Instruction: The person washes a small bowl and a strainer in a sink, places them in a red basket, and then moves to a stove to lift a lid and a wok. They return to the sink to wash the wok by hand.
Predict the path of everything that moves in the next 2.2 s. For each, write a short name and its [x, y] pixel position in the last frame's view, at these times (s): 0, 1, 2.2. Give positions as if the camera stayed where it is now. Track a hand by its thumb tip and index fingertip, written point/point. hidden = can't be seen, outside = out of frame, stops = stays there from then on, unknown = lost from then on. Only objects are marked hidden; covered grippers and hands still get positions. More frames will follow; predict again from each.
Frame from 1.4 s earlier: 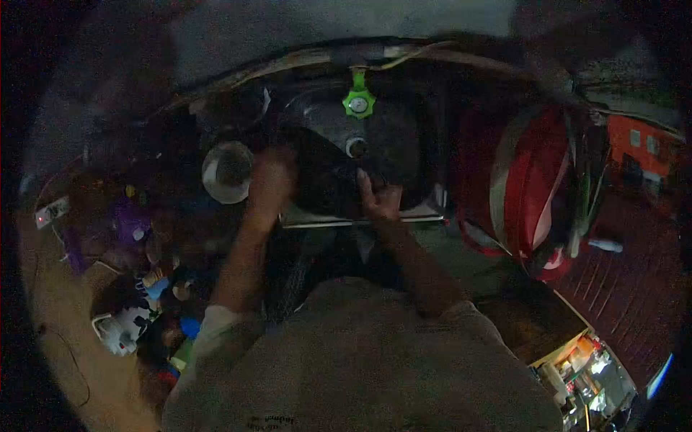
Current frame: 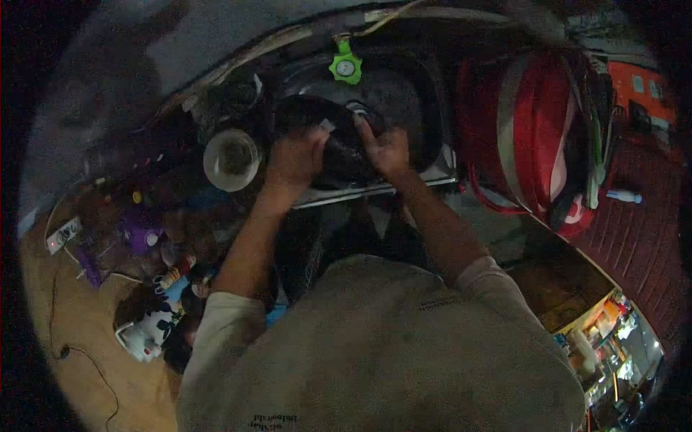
right hand: [350, 136]/[368, 133] [350, 123]/[362, 130] [360, 122]/[372, 132]

